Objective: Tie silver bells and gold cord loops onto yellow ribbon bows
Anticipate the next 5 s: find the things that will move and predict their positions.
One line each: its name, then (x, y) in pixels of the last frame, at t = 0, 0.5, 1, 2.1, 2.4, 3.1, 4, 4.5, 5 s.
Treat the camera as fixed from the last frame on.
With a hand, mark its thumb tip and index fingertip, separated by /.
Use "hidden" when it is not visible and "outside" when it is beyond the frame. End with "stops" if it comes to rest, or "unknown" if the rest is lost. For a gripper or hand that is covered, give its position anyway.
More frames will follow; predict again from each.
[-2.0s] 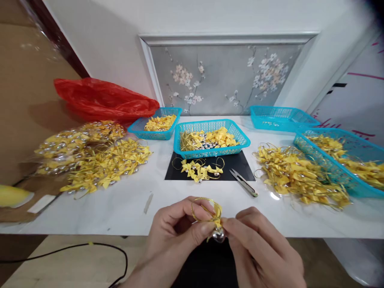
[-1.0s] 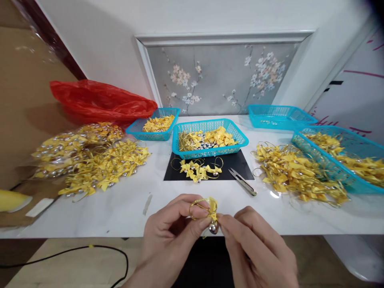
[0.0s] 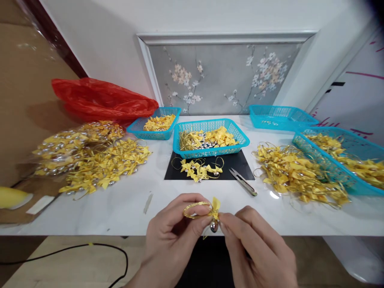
yellow ribbon bow with silver bell and gold loop: (214, 214) (214, 215) (217, 217) (213, 208) (214, 222) (210, 223) (196, 228) (189, 208) (193, 215)
needle with thin gold thread: hidden hidden hidden (225, 216) (222, 199) (214, 207) (243, 159) (208, 217) (210, 211)
left hand: (208, 214)/(214, 222) (207, 213)/(213, 220) (207, 217)/(219, 223) (204, 208)/(209, 215) (208, 217)/(211, 226) (211, 220)/(210, 237) (197, 216)/(194, 224) (190, 205)/(185, 204) (198, 210)/(189, 214)
right hand: (227, 223)/(219, 222) (228, 224)/(218, 223) (226, 220)/(222, 223) (231, 213)/(225, 201) (229, 196)/(222, 203) (206, 195)/(217, 199) (246, 130)/(254, 138) (211, 211)/(206, 216) (218, 205)/(211, 213)

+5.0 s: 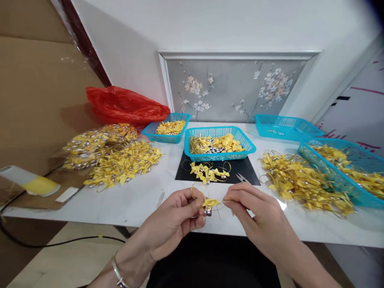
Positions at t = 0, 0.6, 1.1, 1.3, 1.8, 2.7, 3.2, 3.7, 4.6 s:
yellow ribbon bow with silver bell and gold loop: (209, 205) (210, 221) (217, 233) (218, 233) (219, 238) (221, 220) (217, 220) (221, 224) (217, 233)
needle with thin gold thread: (223, 204) (257, 177) (260, 174) (267, 172) (282, 162) hidden hidden hidden hidden
left hand: (213, 200)/(205, 204) (211, 218)/(206, 215) (216, 225)/(212, 225) (216, 225)/(212, 225) (220, 228)/(215, 230) (229, 225)/(227, 223) (221, 218)/(219, 218) (216, 214)/(219, 223) (214, 219)/(214, 239)
right hand: (230, 199)/(223, 206) (260, 174)/(262, 175) (268, 159)/(270, 162) (278, 156)/(279, 159) (289, 151)/(289, 155) (226, 207)/(235, 229) (226, 213)/(226, 229) (229, 211)/(226, 222) (218, 212)/(213, 223)

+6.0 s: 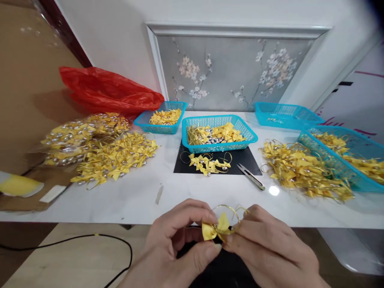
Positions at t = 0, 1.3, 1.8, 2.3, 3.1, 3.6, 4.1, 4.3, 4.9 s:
yellow ribbon bow with silver bell and gold loop: (217, 230) (219, 223) (222, 228) (218, 224) (205, 212) (206, 211) (209, 214) (215, 226) (221, 233)
needle with thin gold thread: hidden (234, 220) (227, 214) (226, 220) (224, 229) (216, 227) (213, 213) (224, 210) hidden
left hand: (217, 240)/(220, 228) (211, 222)/(215, 229) (214, 221)/(218, 235) (208, 218)/(215, 226) (185, 222)/(202, 220) (191, 217)/(202, 216) (201, 216)/(206, 219) (208, 218)/(213, 227) (220, 217)/(218, 231)
right hand: (232, 237)/(222, 245) (238, 218)/(227, 216) (243, 207)/(230, 220) (231, 211)/(222, 220) (242, 216)/(228, 230) (224, 219)/(219, 234) (230, 219)/(228, 237) (241, 208)/(233, 221) (252, 223)/(233, 234)

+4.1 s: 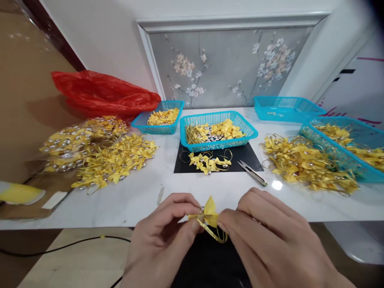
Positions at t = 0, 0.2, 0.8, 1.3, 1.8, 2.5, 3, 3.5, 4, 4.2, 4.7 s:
yellow ribbon bow with silver bell and gold loop: (209, 216) (216, 228) (222, 234) (221, 237) (222, 239) (221, 239) (222, 239) (221, 230) (226, 241) (226, 240) (224, 235)
needle with thin gold thread: (214, 214) (224, 211) hidden hidden hidden hidden hidden hidden hidden hidden hidden
left hand: (201, 217)/(206, 221) (208, 220)/(214, 229) (220, 218)/(219, 233) (221, 219)/(219, 235) (220, 220)/(219, 236) (221, 221)/(220, 237) (222, 221)/(220, 237) (225, 237)/(224, 218) (224, 241)/(234, 242) (221, 234)/(231, 239) (217, 230)/(220, 236)
right hand: (231, 220)/(229, 238) (241, 209)/(234, 222) (254, 223)/(235, 235) (247, 225)/(235, 242) (248, 224)/(242, 235) (246, 225)/(242, 247) (240, 225)/(242, 248) (240, 217)/(241, 237) (236, 221)/(233, 236) (237, 221)/(232, 233) (248, 223)/(241, 237)

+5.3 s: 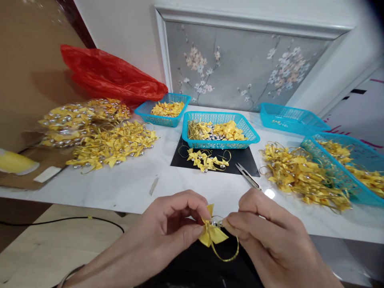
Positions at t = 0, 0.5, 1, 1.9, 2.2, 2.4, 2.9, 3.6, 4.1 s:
yellow ribbon bow with silver bell and gold loop: (211, 229) (208, 222) (212, 225) (214, 217) (211, 216) (207, 208) (206, 203) (205, 207) (198, 200)
needle with thin gold thread: hidden (227, 215) (236, 207) (255, 192) (258, 193) (248, 231) (206, 232) (206, 234) (201, 224)
left hand: (208, 223)/(209, 227) (203, 215)/(209, 217) (206, 216)/(222, 202) (210, 217)/(213, 219) (206, 212)/(206, 217) (201, 207)/(202, 212) (197, 203)/(201, 207) (194, 205)/(206, 212) (186, 203)/(200, 215)
right hand: (235, 220)/(227, 234) (240, 213)/(231, 223) (223, 213)/(224, 231) (263, 195)/(262, 201) (261, 194)/(261, 204) (258, 225)/(249, 233) (218, 223)/(214, 225) (218, 225)/(209, 224) (214, 224)/(207, 211)

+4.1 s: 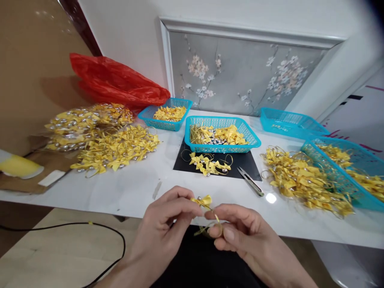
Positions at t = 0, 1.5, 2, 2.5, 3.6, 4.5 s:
yellow ribbon bow with silver bell and gold loop: (204, 204) (216, 203) (213, 217) (213, 239) (214, 234) (213, 235)
needle with thin gold thread: (207, 228) (215, 225) (243, 215) (271, 205) hidden hidden
left hand: (192, 207)/(206, 219) (209, 204)/(218, 213) (212, 214)/(214, 213) (211, 233)/(212, 242) (210, 228)/(213, 236) (212, 227)/(214, 243)
right hand: (220, 228)/(213, 215) (231, 226)/(223, 219) (294, 202)/(285, 209) (282, 201)/(268, 203) (239, 226)/(231, 242) (239, 222)/(225, 233)

